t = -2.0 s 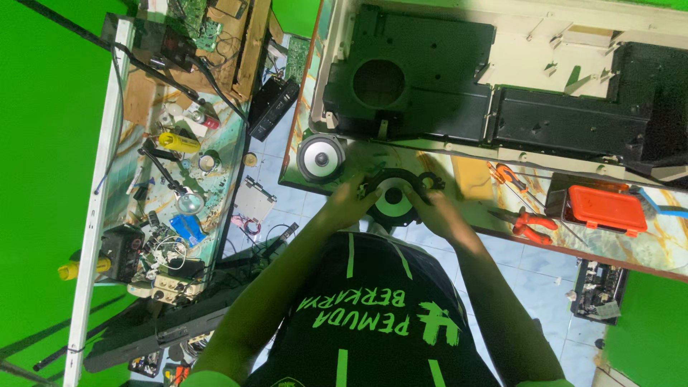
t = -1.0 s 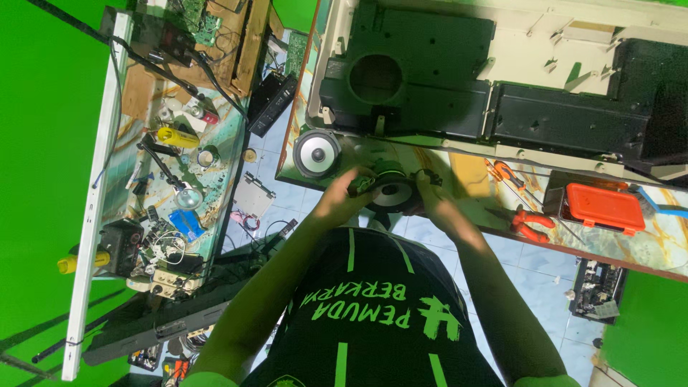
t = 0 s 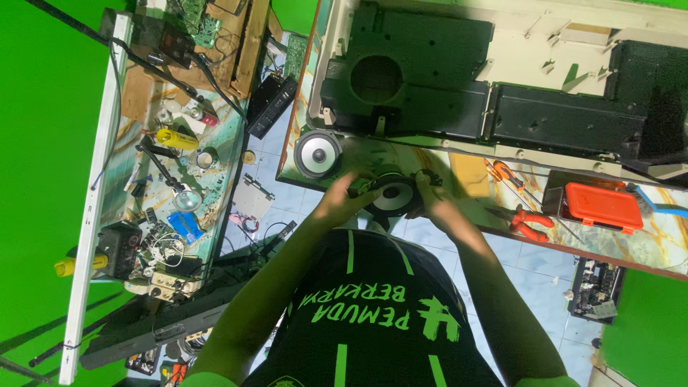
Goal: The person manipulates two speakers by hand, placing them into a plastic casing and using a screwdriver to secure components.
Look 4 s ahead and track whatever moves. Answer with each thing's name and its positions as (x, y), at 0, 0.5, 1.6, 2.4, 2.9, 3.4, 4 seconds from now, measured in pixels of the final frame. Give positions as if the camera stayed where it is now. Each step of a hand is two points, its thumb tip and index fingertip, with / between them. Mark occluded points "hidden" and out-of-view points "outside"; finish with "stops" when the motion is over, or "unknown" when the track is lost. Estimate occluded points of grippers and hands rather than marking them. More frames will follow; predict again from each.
silver-cone speaker with white wire: (392, 193) (393, 186) (387, 108) (381, 109) (384, 114) (386, 109) (389, 110)
left hand: (378, 195)/(373, 178) (374, 177)/(376, 167) (369, 105)/(355, 101) (366, 107)/(359, 94) (368, 106)/(363, 95) (370, 100)/(371, 86) (371, 101)/(373, 86)
right hand: (420, 184)/(412, 207) (419, 178)/(418, 194) (409, 104)/(418, 96) (399, 110)/(414, 95) (404, 115)/(420, 102) (408, 116)/(414, 103) (410, 118)/(420, 104)

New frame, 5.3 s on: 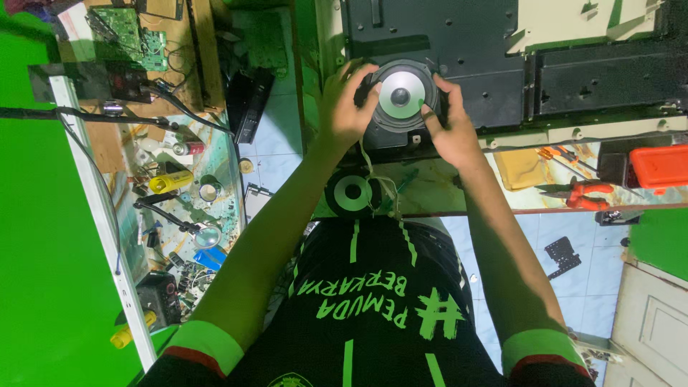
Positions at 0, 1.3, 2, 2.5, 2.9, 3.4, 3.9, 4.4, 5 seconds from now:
left hand: (380, 88)/(373, 68) (377, 89)/(368, 71) (369, 84)/(364, 76) (368, 86)/(367, 76) (376, 89)/(368, 78) (380, 91)/(368, 77) (374, 94)/(349, 85) (361, 89)/(349, 86) (371, 90)/(360, 95)
right hand: (425, 110)/(438, 79) (427, 108)/(438, 75) (416, 114)/(439, 75) (418, 113)/(441, 75) (420, 113)/(442, 77) (414, 116)/(435, 76) (408, 100)/(429, 64) (405, 68)/(410, 59) (422, 66)/(419, 52)

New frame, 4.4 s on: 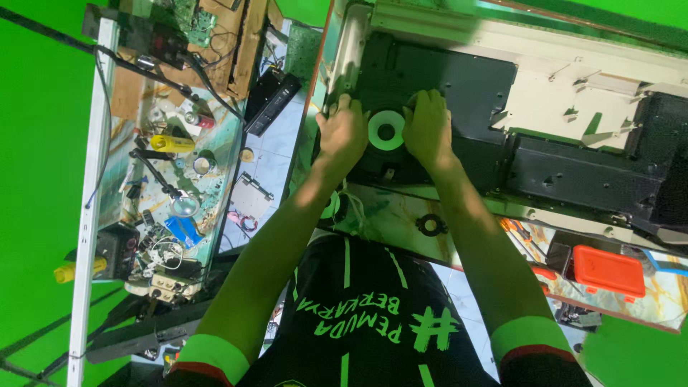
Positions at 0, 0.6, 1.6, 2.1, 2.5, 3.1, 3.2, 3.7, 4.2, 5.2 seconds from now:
silver-cone speaker with white wire: (386, 130) (388, 131) (381, 166) (399, 129) (387, 127) (395, 116) (394, 120) (397, 130) (402, 128) (398, 134)
left hand: (364, 116)/(355, 110) (366, 117)/(356, 119) (358, 169)/(374, 152) (390, 137)/(358, 94) (379, 128)/(363, 108) (363, 132)/(361, 128) (361, 133)/(372, 119) (355, 128)/(357, 111) (361, 134)/(366, 109) (367, 141)/(372, 116)
right hand: (406, 111)/(412, 105) (413, 112)/(414, 99) (427, 188)/(415, 163) (387, 155)/(412, 115) (382, 150)/(411, 117) (384, 140)/(409, 114) (382, 148)/(410, 118) (391, 155)/(419, 121) (387, 144)/(423, 112) (385, 144)/(421, 118)

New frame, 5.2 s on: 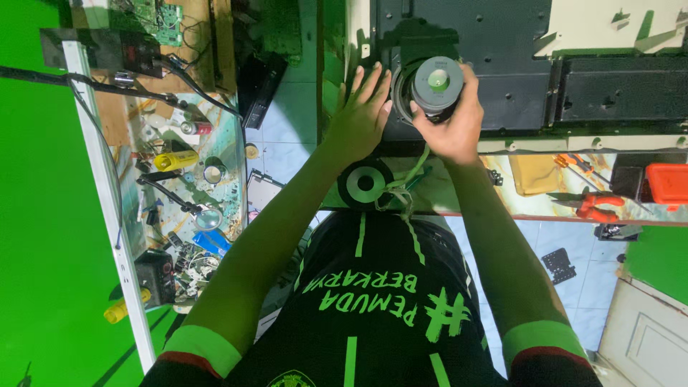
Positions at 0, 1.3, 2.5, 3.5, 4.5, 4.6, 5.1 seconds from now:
silver-cone speaker with white wire: (429, 88) (471, 100) (468, 96) (465, 95) stops
left hand: (389, 105)/(388, 74) (389, 107)/(397, 96) (411, 125)/(390, 113) (390, 54)/(389, 47) (388, 55)/(382, 53) (384, 54)/(382, 52) (388, 58)/(380, 51)
right hand: (413, 104)/(455, 62) (465, 108)/(503, 85) (463, 105)/(498, 83) (457, 104)/(494, 84) (446, 105)/(488, 77) stops

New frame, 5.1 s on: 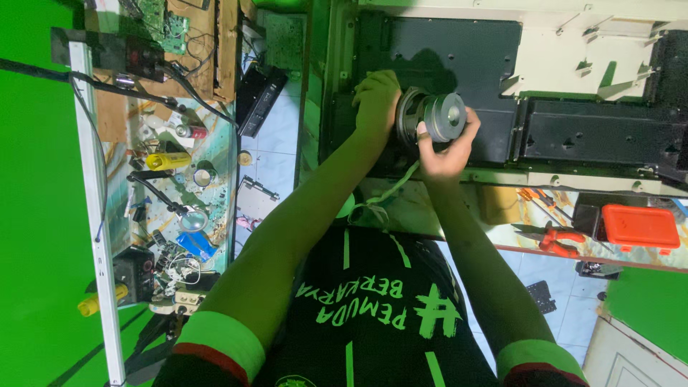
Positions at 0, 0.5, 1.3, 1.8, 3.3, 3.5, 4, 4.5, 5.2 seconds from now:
silver-cone speaker with white wire: (432, 118) (431, 116) (444, 138) (403, 190) (415, 181) (414, 183) (413, 180) (412, 187) (422, 199)
left hand: (372, 82)/(365, 75) (371, 108)/(366, 72) (381, 148)/(382, 118) (391, 177)/(392, 176) (393, 181)/(373, 173) (390, 179)/(381, 178) (389, 179)/(382, 177) (390, 198)/(384, 182) (399, 215)/(399, 208)
right hand: (422, 127)/(459, 106) (421, 126)/(460, 103) (451, 138)/(469, 120) (445, 166)/(413, 169) (429, 179)/(414, 181) (426, 180)/(415, 178) (423, 179)/(424, 174) (427, 187)/(435, 165) (459, 205)/(465, 209)

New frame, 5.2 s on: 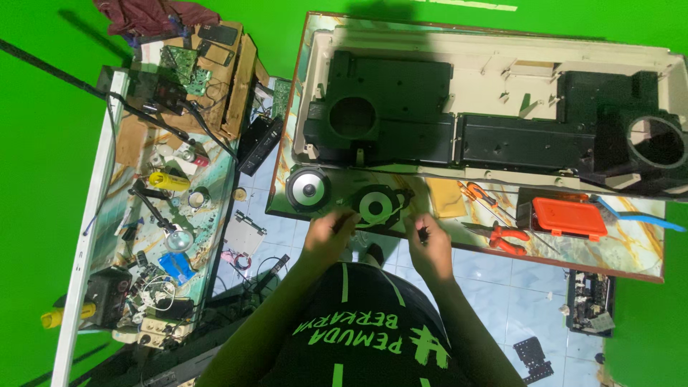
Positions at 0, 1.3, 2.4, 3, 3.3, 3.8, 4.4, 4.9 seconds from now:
small black plastic ring: (401, 199) (401, 199) (401, 199) (400, 199) (409, 207) (415, 224) (414, 212) (411, 209)
left hand: (356, 222)/(358, 218) (360, 224)/(361, 215) (360, 219)/(362, 213) (377, 237)/(388, 197) (378, 237)/(386, 195) (378, 234)/(385, 191) (380, 236)/(386, 193) (366, 206)/(367, 201)
right hand: (409, 223)/(415, 229) (413, 225)/(411, 229) (417, 223)/(417, 223) (399, 213)/(397, 198) (400, 222)/(402, 210) (411, 235)/(414, 226) (400, 225)/(410, 203) (416, 216)/(418, 215)

